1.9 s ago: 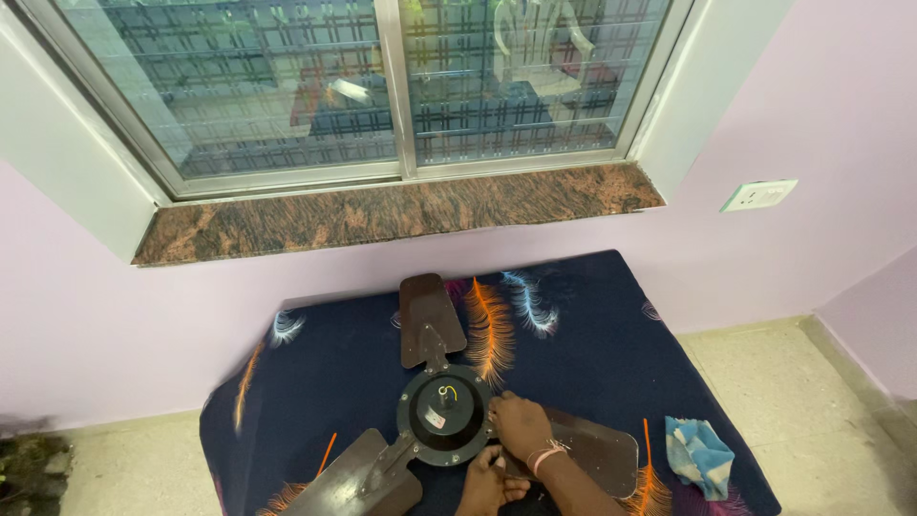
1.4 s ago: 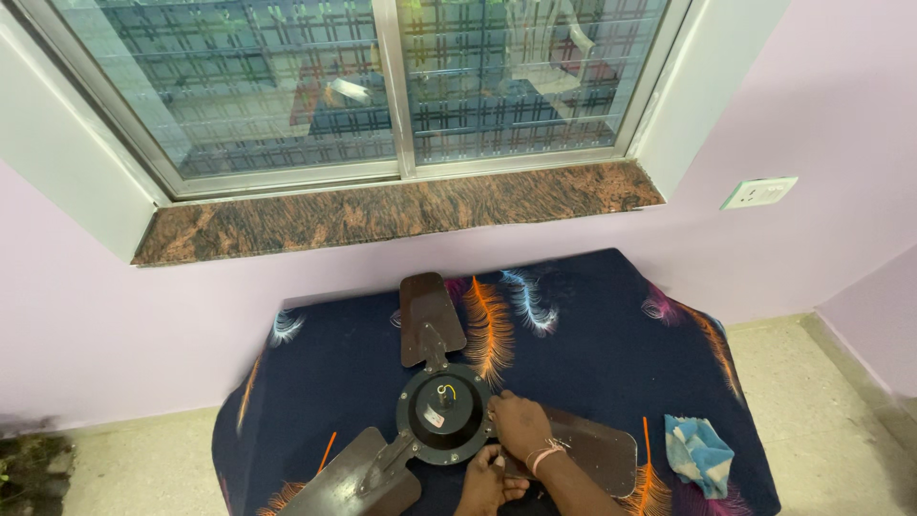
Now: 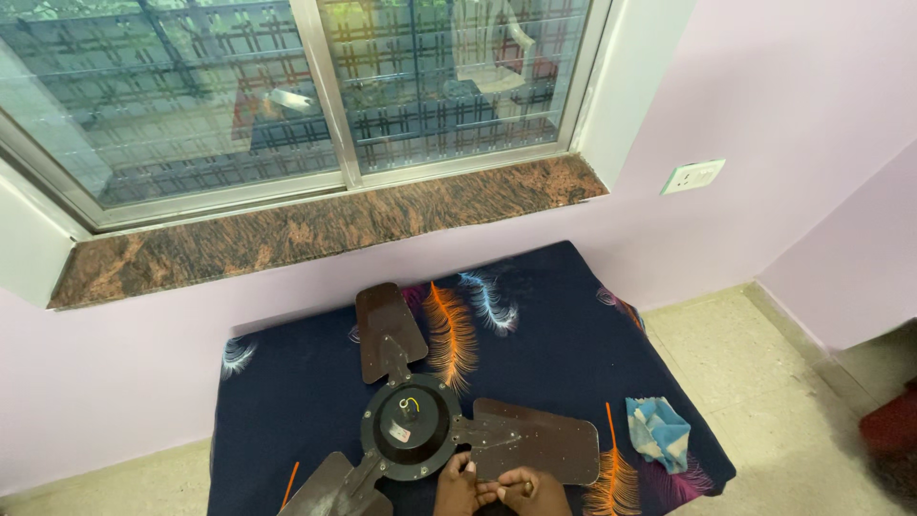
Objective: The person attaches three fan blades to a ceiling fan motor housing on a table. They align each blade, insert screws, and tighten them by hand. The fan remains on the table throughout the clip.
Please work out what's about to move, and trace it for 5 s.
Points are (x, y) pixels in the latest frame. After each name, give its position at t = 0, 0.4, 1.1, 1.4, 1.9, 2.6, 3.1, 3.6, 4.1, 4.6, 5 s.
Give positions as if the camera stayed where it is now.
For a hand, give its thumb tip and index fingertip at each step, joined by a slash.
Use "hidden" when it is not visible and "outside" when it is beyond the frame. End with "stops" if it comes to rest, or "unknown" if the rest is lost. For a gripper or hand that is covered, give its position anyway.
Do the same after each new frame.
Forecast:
screwdriver: (510, 487) (500, 482) (529, 488) (544, 491) (567, 495) (556, 482) stops
left hand: (470, 460)/(479, 455) (469, 460)/(478, 455) (471, 459)/(484, 456) (475, 461)/(485, 457) (473, 461)/(485, 457) (402, 472)/(419, 471) (412, 467)/(432, 474) (431, 457)/(449, 467) (480, 456)/(485, 453) stops
right hand: (499, 492)/(502, 483) (494, 485)/(494, 478) (497, 490)/(494, 467) (498, 488)/(493, 462) (505, 492)/(505, 478) (505, 489)/(505, 487) stops

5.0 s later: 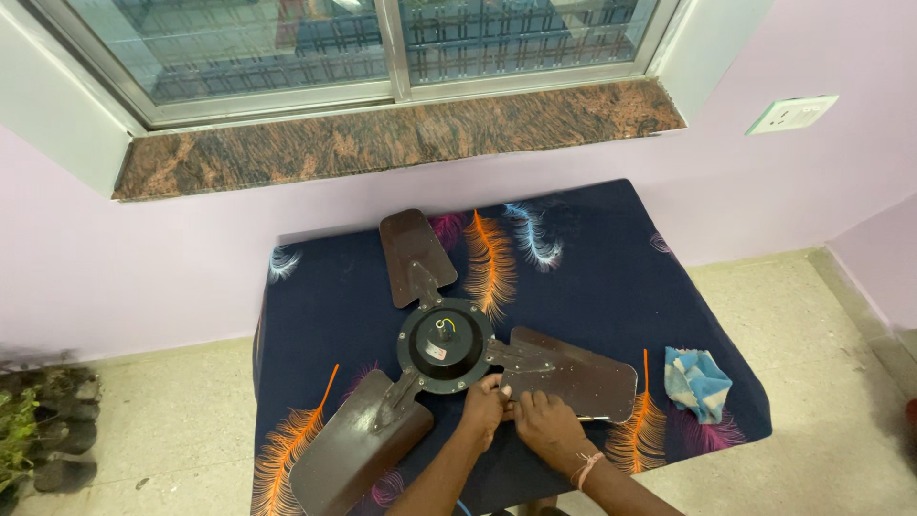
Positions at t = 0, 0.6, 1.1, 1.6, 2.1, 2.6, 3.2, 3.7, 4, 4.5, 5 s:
screwdriver: (585, 417) (586, 415) (592, 415) (593, 414) (594, 414) (586, 440) (576, 472) stops
left hand: (509, 385)/(518, 383) (506, 382)/(516, 381) (508, 379)/(518, 378) (509, 377)/(519, 376) (508, 379)/(520, 378) (506, 378)/(520, 375) (506, 378)/(520, 379) (504, 381)/(517, 380) (484, 375)/(495, 386) (478, 373)/(490, 383) (499, 400)/(492, 392)
right hand: (529, 419)/(531, 414) (529, 417)/(531, 411) (533, 413)/(535, 407) (534, 413)/(535, 406) (534, 412)/(535, 404) (543, 421)/(534, 401) (559, 401)/(553, 407) stops

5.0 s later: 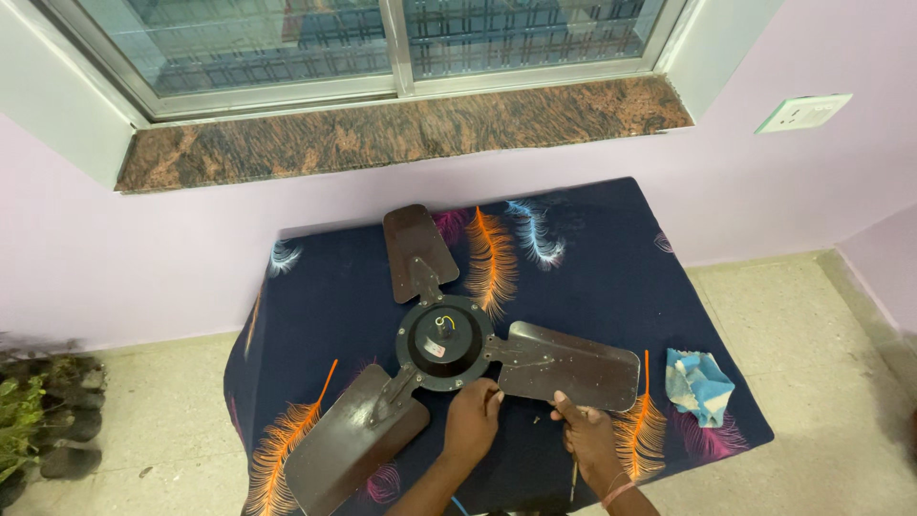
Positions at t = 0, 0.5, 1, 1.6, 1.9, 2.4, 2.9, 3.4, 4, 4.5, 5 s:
screwdriver: (575, 470) (574, 469) (576, 472) (578, 466) (578, 467) (578, 467) (577, 468) (578, 466) (579, 466) (580, 468) (597, 471)
left hand: (500, 396)/(493, 388) (481, 394)/(484, 359) (474, 386)/(482, 355) (474, 386)/(482, 354) (473, 387)/(483, 356) (471, 386)/(482, 353) (471, 385)/(482, 352) (471, 385)/(480, 354) (502, 391)/(494, 402) (509, 392)/(517, 396) (527, 398)/(531, 408)
right hand: (557, 396)/(555, 412) (557, 396)/(550, 409) (558, 398)/(551, 413) (558, 395)/(552, 409) (559, 395)/(554, 408) (558, 394)/(553, 410) (557, 394)/(551, 406) (557, 394)/(551, 407) (557, 394)/(550, 405) (560, 397)/(561, 417) (582, 401)/(576, 412)

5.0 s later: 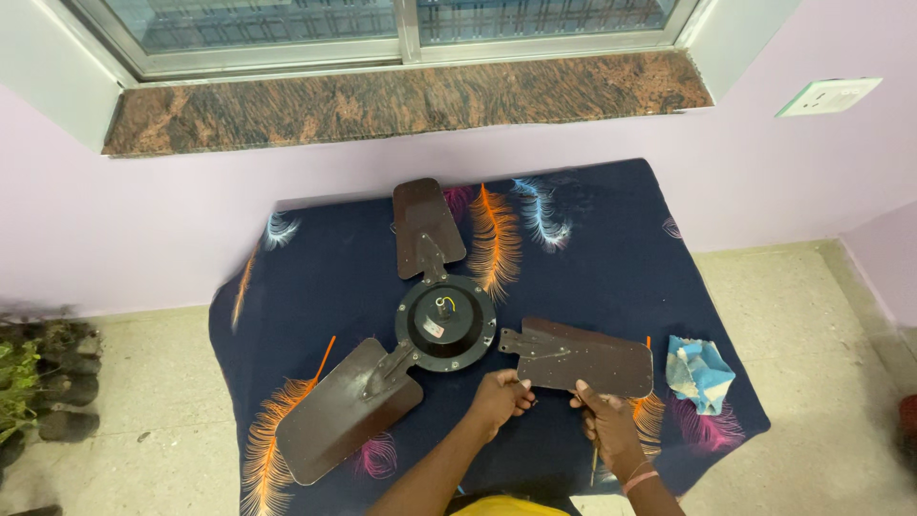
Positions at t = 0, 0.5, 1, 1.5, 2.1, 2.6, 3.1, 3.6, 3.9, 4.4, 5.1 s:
left hand: (528, 382)/(531, 391) (538, 394)/(543, 372) (512, 389)/(507, 374) (526, 403)/(518, 389) (501, 402)/(501, 399) (454, 363)/(464, 374) (448, 364)/(457, 372) (440, 364)/(443, 369) (432, 367)/(435, 371) (417, 361)/(417, 359) (403, 359)/(387, 323)
right hand: (583, 387)/(577, 397) (570, 400)/(569, 389) (536, 406)/(541, 396) (530, 407)/(529, 394) (532, 408)/(526, 394) (528, 410)/(520, 394) (527, 409)/(520, 390) stops

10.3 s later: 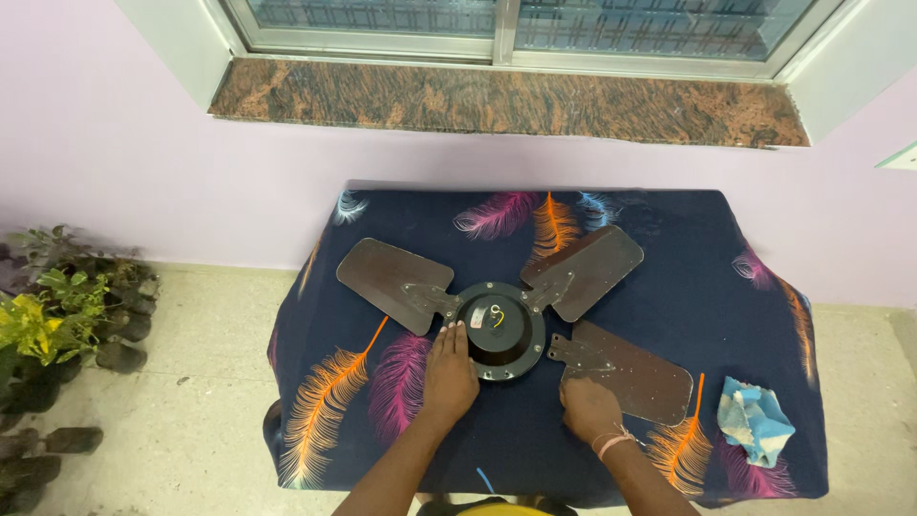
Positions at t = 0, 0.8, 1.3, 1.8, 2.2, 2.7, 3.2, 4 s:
screwdriver: hidden hidden hidden (576, 383) (582, 381) (617, 364) (657, 377) (645, 358)
blue and white cloth: (755, 420) (755, 420) (755, 420) (755, 420) (755, 420) (755, 420) (755, 420) (633, 340)
left hand: (468, 360)/(456, 322) (469, 358)/(456, 322) (469, 359)/(457, 321) (491, 375)/(456, 323) stops
right hand: (573, 409)/(571, 404) (573, 410)/(570, 404) (569, 415)/(569, 403) (573, 402)/(570, 374) (573, 370)/(577, 337) (618, 367)/(618, 347) (660, 385)/(664, 367) (646, 356)/(651, 318)

